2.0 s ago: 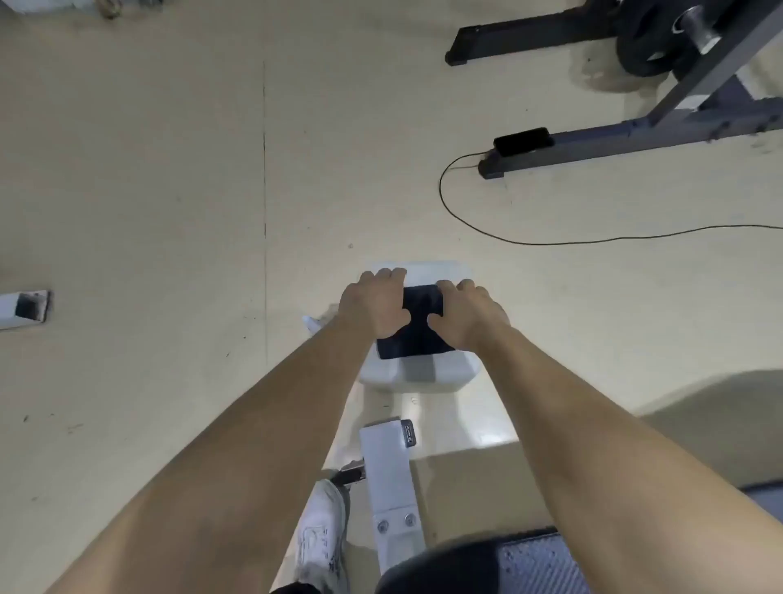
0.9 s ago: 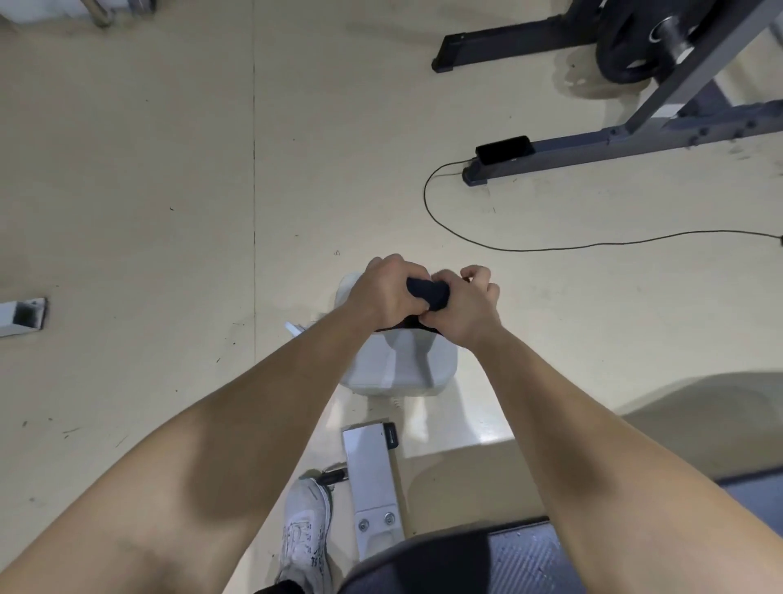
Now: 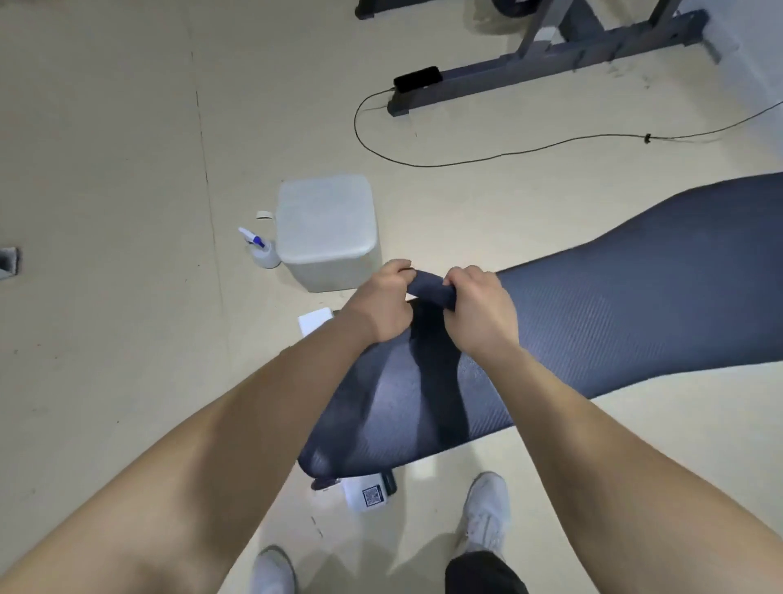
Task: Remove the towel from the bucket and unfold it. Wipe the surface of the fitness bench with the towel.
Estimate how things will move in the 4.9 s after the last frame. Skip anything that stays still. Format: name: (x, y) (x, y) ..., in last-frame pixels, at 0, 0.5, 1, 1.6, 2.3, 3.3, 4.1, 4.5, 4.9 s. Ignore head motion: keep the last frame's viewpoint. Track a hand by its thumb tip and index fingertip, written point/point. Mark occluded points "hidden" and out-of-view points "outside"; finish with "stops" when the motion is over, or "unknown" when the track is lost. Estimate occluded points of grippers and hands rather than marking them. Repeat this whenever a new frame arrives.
dark navy towel: (431, 294) (394, 381) (454, 334) (318, 420) (509, 350) (484, 308) (307, 348) (312, 408) (334, 449)
left hand: (394, 305)/(411, 283) (312, 383)/(313, 360) (297, 341)/(286, 331) (247, 378)/(250, 379) (376, 375)/(375, 346) (341, 379)/(343, 379) (238, 395)/(242, 385) (285, 423)/(292, 431) (320, 465)/(320, 482)
right hand: (459, 305)/(450, 291) (375, 397)/(385, 360) (423, 331)/(438, 301) (284, 450)/(282, 411) (481, 345)/(497, 315) (455, 298)/(469, 275) (266, 377)/(285, 384) (291, 463)/(303, 460) (336, 514)/(345, 509)

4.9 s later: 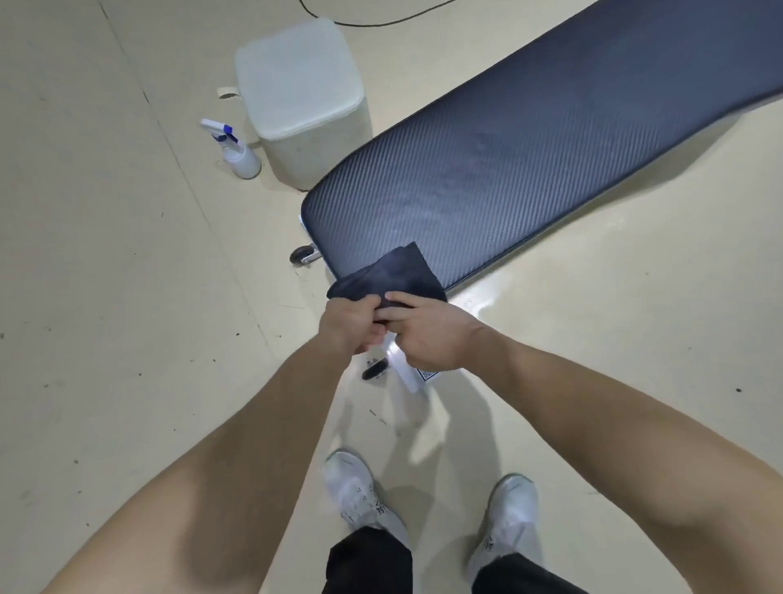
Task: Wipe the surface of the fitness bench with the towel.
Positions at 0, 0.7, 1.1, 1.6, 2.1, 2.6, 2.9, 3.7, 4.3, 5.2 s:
dark navy towel: (388, 282) (441, 269) (577, 196) (448, 283) (564, 178) (400, 260) (543, 159) (365, 267) (563, 137) (603, 123)
left hand: (378, 296)/(382, 318) (439, 187)/(415, 156) (446, 169)/(397, 150) (414, 165)/(394, 161) (410, 165)/(386, 152) (382, 179)/(360, 154) (367, 181)/(346, 158) (309, 189)/(307, 174) (462, 184)/(443, 138) (550, 146)/(544, 97)
right hand: (408, 348)/(415, 344) (424, 288)/(421, 251) (568, 198)/(573, 169) (419, 295)/(426, 263) (546, 178)/(556, 144) (367, 286)/(350, 248) (519, 156)/(527, 119) (342, 320)/(351, 309) (527, 139)/(528, 99) (565, 114)/(578, 77)

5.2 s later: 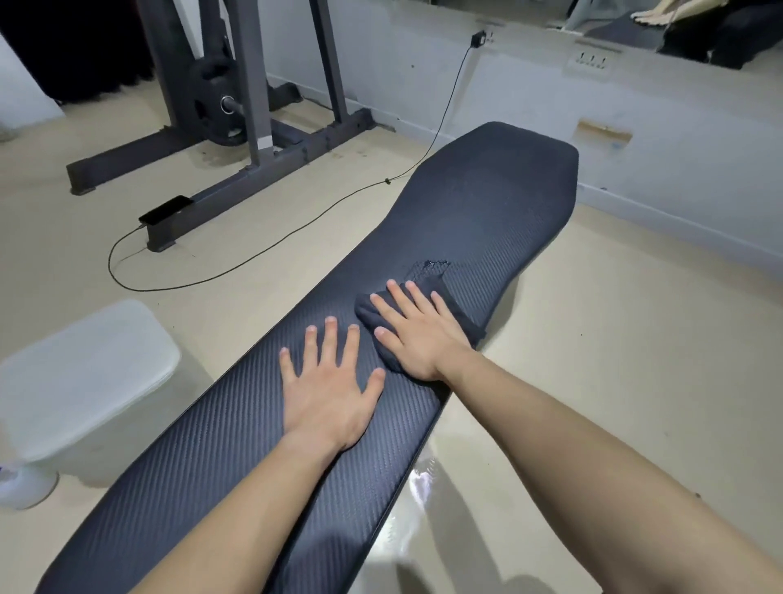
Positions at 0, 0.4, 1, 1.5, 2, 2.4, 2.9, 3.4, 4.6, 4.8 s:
dark navy towel: (418, 322) (444, 249) (433, 288) (457, 209) (502, 260) (472, 220) (495, 222) (465, 285) (483, 165) (497, 152)
left hand: (379, 365)/(353, 321) (371, 306)/(339, 294) (359, 280)/(329, 282) (379, 253)/(352, 261) (380, 251)/(349, 260) (396, 238)/(372, 240) (416, 230)/(372, 229) (413, 287)/(399, 256) (440, 188)/(435, 189) (469, 173)/(465, 176)
right hand: (380, 328)/(377, 293) (416, 250)/(410, 226) (399, 298)/(385, 267) (433, 205)/(428, 187) (477, 263)/(465, 238) (447, 218)/(439, 198) (469, 218)/(468, 199) (428, 289)/(424, 261) (459, 166)/(455, 152) (477, 153)/(472, 141)

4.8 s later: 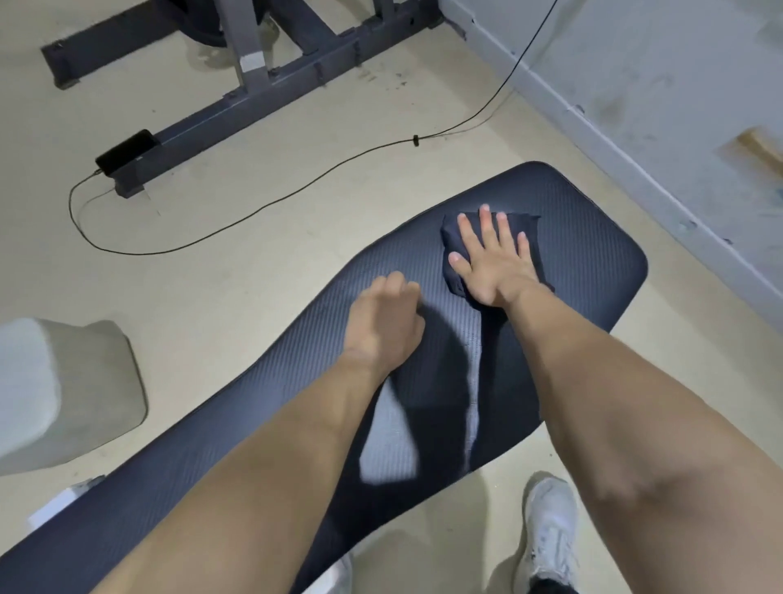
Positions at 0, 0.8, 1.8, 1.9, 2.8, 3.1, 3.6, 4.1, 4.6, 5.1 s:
dark navy towel: (493, 255) (490, 399) (538, 183) (506, 191) (152, 505) (200, 563) (437, 361) (602, 234) (491, 329) (295, 438)
left hand: (406, 312)/(406, 308) (453, 313)/(442, 311) (513, 204)/(502, 208) (486, 215)/(476, 219) outside/(117, 591) outside (415, 410)/(406, 406) (577, 249)/(554, 249) (471, 369)/(451, 369) (265, 482)/(260, 484)
right hand: (456, 252)/(465, 216) (449, 443)/(431, 402) (516, 209)/(494, 176) (486, 215)/(463, 184) (130, 573)/(89, 538) outside (443, 426)/(392, 399) (592, 283)/(551, 251) (497, 387)/(440, 362) (319, 515)/(259, 516)

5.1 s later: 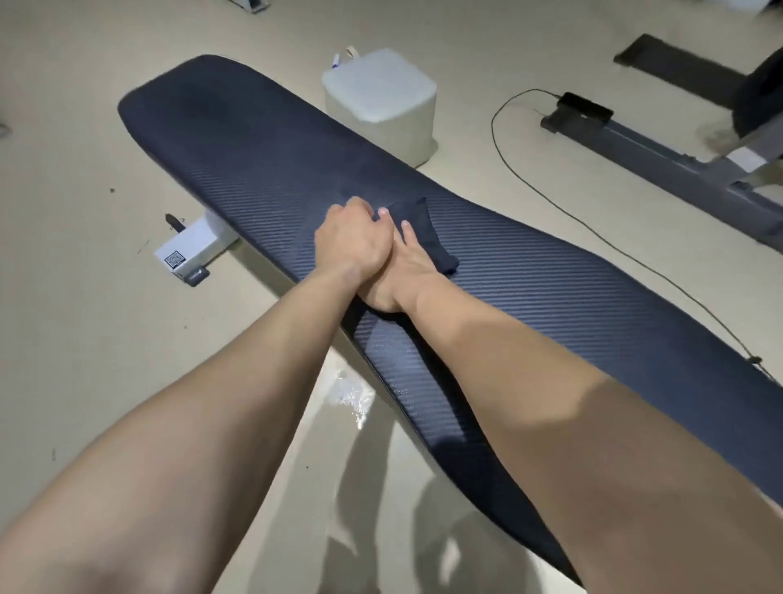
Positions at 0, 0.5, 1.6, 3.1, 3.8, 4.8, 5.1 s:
dark navy towel: (410, 239) (429, 305) (353, 294) (346, 290) (248, 206) (647, 417) (708, 527)
left hand: (377, 213)/(369, 220) (480, 285)/(437, 241) (331, 287)/(320, 296) (334, 288)/(325, 303) (243, 184)/(200, 178) (738, 436)/(723, 387) outside
right hand: (350, 272)/(344, 226) (493, 271)/(491, 232) (384, 271)/(372, 239) (361, 275)/(361, 251) (310, 256)/(329, 224) (711, 358)/(699, 315) (720, 447)/(690, 383)

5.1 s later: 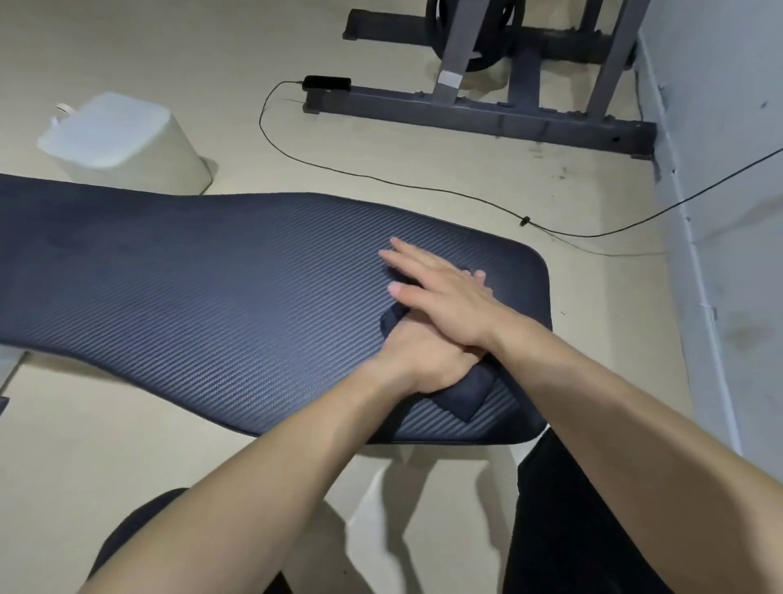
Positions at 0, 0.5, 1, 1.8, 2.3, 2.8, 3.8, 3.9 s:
dark navy towel: (440, 349) (341, 394) (206, 362) (530, 405) (524, 338) (527, 350) (463, 253) (436, 244)
left hand: (482, 338)/(487, 285) (254, 271)/(268, 259) (115, 267)/(138, 259) (505, 270)/(501, 256) (505, 250)/(500, 234) (508, 251)/(503, 237) (353, 251)/(364, 227) (340, 252)/(342, 228)
right hand: (389, 286)/(376, 253) (288, 376)/(271, 344) (122, 375)/(130, 337) (488, 446)/(482, 373) (551, 284)/(543, 276) (558, 301)/(550, 289) (437, 204)/(441, 223) (405, 198)/(413, 218)

